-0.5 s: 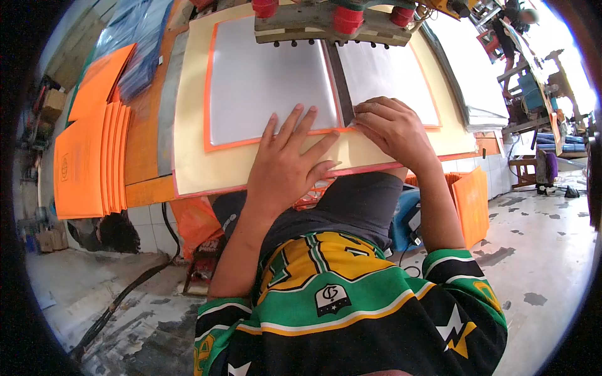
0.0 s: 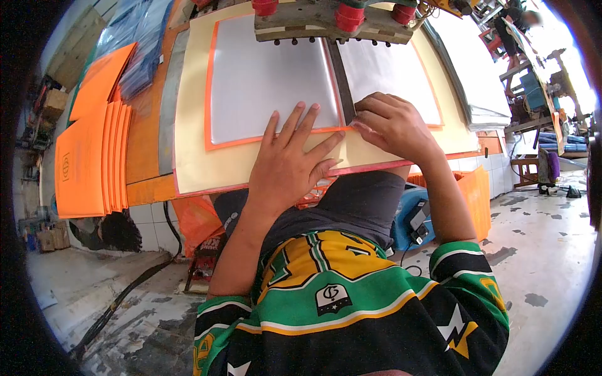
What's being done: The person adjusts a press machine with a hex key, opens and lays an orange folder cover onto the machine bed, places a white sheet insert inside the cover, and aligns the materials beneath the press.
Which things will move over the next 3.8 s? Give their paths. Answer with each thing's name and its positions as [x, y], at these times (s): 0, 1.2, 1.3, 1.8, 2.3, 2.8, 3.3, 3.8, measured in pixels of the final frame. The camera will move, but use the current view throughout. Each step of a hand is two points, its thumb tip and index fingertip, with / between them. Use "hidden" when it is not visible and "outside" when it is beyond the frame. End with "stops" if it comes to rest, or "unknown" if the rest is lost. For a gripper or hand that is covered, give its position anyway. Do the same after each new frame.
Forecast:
right hand: [360, 128]/[359, 119] [357, 128]/[358, 119] [357, 128]/[357, 119] [359, 127]/[359, 117] [368, 103]/[366, 82] [350, 68]/[359, 42] [333, 42]/[333, 32] [352, 42]/[354, 34]

